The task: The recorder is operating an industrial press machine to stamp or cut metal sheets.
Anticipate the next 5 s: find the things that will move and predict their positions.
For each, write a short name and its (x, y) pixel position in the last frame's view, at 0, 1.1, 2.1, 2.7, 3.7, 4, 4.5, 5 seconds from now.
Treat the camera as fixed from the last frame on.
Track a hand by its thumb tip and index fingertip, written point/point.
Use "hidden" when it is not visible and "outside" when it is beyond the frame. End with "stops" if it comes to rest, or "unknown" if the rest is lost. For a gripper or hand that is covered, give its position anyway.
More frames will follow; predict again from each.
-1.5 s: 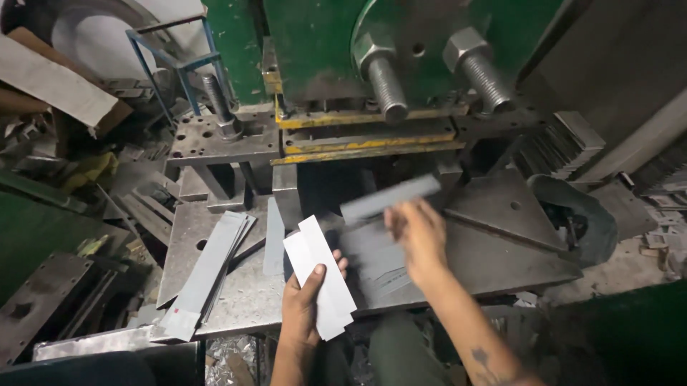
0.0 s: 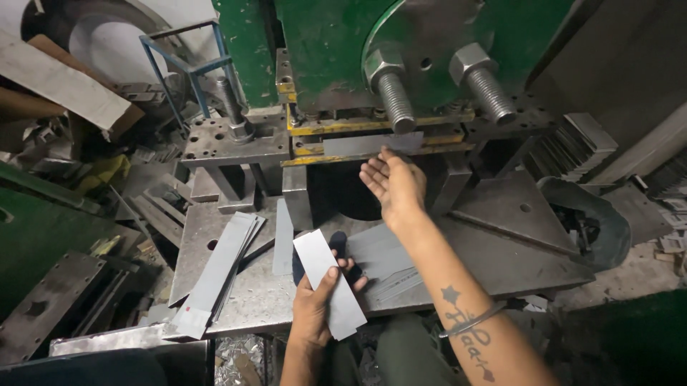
bunch of grey metal strips: (328, 283) (328, 285) (329, 286) (329, 285) (324, 290) (326, 289) (320, 287) (243, 297)
left hand: (334, 270)/(336, 255) (334, 271)/(335, 256) (335, 273)/(336, 258) (333, 270)/(336, 258) (321, 266)/(333, 261) (318, 263)/(335, 261) (305, 259)/(317, 256) (346, 276)/(336, 255)
right hand: (387, 150)/(380, 158) (390, 151)/(387, 151) (392, 145)/(391, 148) (395, 158)/(398, 148) (422, 281)/(417, 293) (416, 294)/(412, 302) stops

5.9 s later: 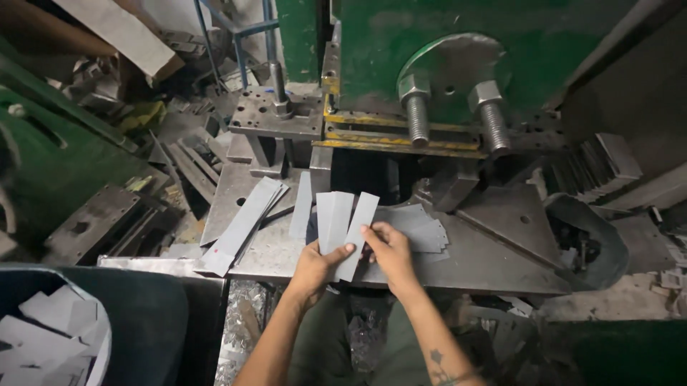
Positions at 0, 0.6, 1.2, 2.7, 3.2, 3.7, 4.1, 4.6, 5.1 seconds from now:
bunch of grey metal strips: (334, 227) (332, 226) (331, 226) (329, 226) (326, 224) (329, 226) (320, 228) stops
grey metal strip: (357, 236) (415, 156) (401, 137) hidden (406, 228) hidden hidden hidden hidden
grey metal strip: hidden (345, 230) (349, 233) (344, 231) (344, 229) (354, 239) (379, 207) (395, 138) (393, 133)
left hand: (353, 247)/(345, 245) (339, 231)/(330, 240) (342, 239)/(339, 239) (336, 238)/(335, 239) (335, 237)/(333, 239) (343, 245)/(344, 245) (335, 239)/(339, 237) stops
right hand: (361, 229)/(363, 230) (424, 161)/(427, 169) (414, 153)/(416, 143) (420, 137)/(424, 137) (421, 241)/(416, 243) (364, 229)/(366, 230) (388, 214)/(392, 214) (403, 144)/(404, 145) (409, 147)/(409, 142)

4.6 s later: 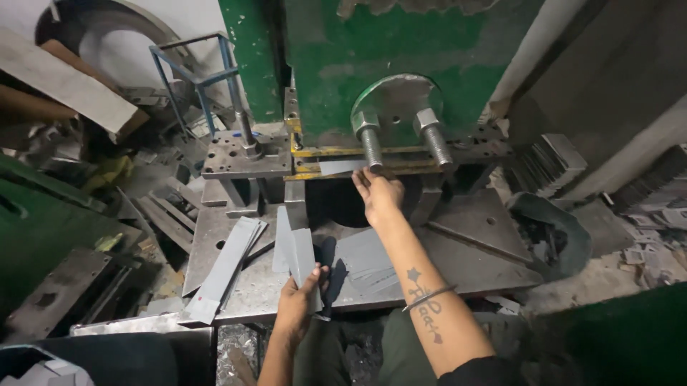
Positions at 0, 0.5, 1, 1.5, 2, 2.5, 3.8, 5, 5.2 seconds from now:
grey metal strip: (360, 166) (357, 161) (358, 162) (368, 207) (377, 251) hidden hidden hidden hidden
grey metal strip: hidden hidden hidden hidden hidden hidden hidden (368, 183) (359, 162)
left hand: (314, 274)/(319, 268) (313, 271)/(317, 266) (306, 265)/(318, 268) (304, 265)/(316, 265) (318, 269)/(317, 270) (309, 269)/(308, 272) (305, 269)/(307, 273) (309, 265)/(317, 268) (310, 265)/(319, 270)
right hand: (368, 171)/(368, 171) (373, 172)/(373, 168) (376, 174)/(380, 165) (375, 161)/(377, 158) (390, 261)/(384, 263) (427, 211)/(428, 210) (437, 207)/(445, 190) (379, 190)/(381, 191) (371, 170)/(372, 170)

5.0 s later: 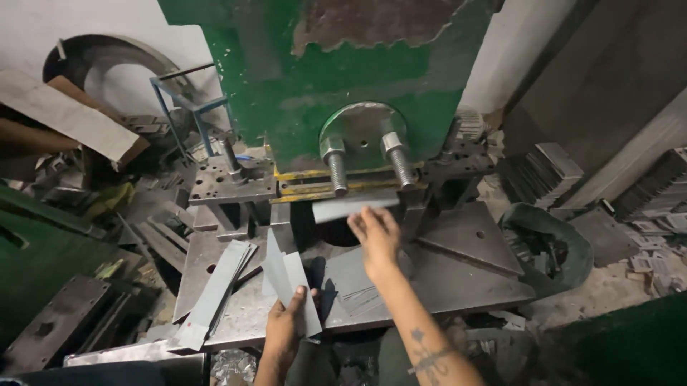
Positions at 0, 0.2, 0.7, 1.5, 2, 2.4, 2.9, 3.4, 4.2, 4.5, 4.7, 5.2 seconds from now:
bunch of grey metal strips: (295, 287) (295, 288) (294, 289) (294, 289) (292, 288) (287, 290) (281, 293) (280, 295) (283, 293) (287, 289) (288, 290) (287, 297)
grey metal strip: (355, 206) (347, 186) (347, 187) (358, 232) (365, 262) hidden hidden hidden hidden hidden hidden hidden
grey metal strip: hidden hidden hidden hidden hidden hidden hidden hidden hidden (303, 295) (314, 298) (342, 188)
left hand: (299, 291)/(308, 293) (300, 291)/(311, 295) (301, 292)/(308, 293) (302, 290)/(310, 294) (300, 291)/(307, 294) (295, 291)/(298, 294) (289, 294)/(290, 302) (289, 297)/(290, 304) (285, 296)/(291, 300) (297, 297)/(295, 304) (308, 298)/(305, 308) (288, 291)/(302, 292)
right hand: (367, 212)/(368, 214) (359, 193)/(360, 192) (359, 189)/(362, 187) (359, 185)/(363, 186) (377, 272)/(374, 274) (423, 233)/(426, 220) (408, 221)/(407, 211) (411, 228)/(412, 222) (422, 243)/(431, 228) (349, 276)/(350, 272) (321, 290)/(321, 289) (356, 194)/(358, 195)

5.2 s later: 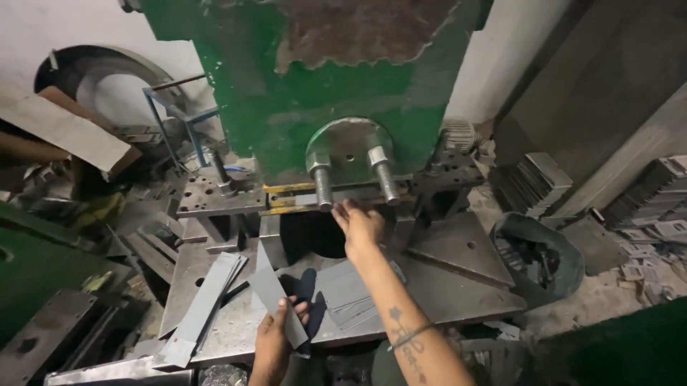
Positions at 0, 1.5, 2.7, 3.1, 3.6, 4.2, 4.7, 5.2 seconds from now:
grey metal strip: hidden hidden (307, 295) (342, 197) (339, 195) (342, 212) (345, 226) hidden
left hand: (279, 302)/(294, 303) (287, 306)/(293, 305) (290, 304)/(301, 320) (286, 303)/(303, 304) (285, 303)/(303, 304) (283, 302)/(302, 303) (263, 301)/(296, 299) (285, 298)/(305, 332)
right hand: (349, 204)/(351, 205) (355, 202)/(360, 195) (316, 297)/(315, 295) (352, 206)/(357, 204) (351, 203)/(352, 200) (351, 199)/(354, 200) (354, 231)/(355, 233) (326, 300)/(325, 301)

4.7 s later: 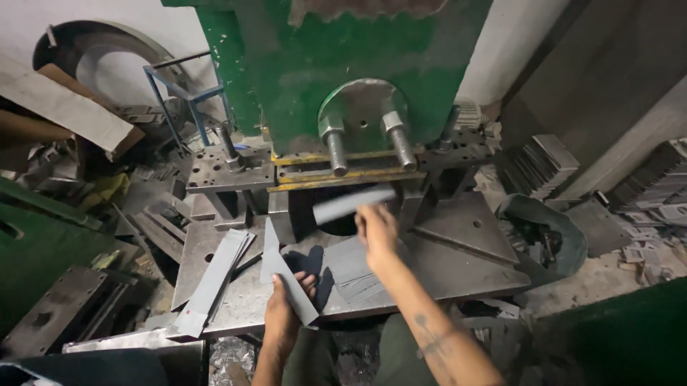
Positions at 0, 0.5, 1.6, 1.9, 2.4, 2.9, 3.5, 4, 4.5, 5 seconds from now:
pile of stamped metal strips: (353, 269) (353, 269) (353, 269) (353, 269) (353, 269) (353, 269) (353, 269) (363, 270) (371, 279) (378, 284)
grey metal strip: (292, 287) (303, 288) (350, 176) (344, 176) (346, 174) (355, 208) (367, 252) hidden hidden hidden
left hand: (271, 275)/(304, 275) (293, 273)/(312, 307) (286, 279)/(309, 296) stops
right hand: (362, 209)/(363, 211) (333, 277)/(332, 277) (347, 184)/(344, 187) (346, 181)/(340, 184) (354, 185)/(348, 182) (358, 181)/(355, 178) (370, 259)/(365, 261) (343, 275)/(350, 238) (361, 326)/(355, 258) (376, 322)/(363, 262)

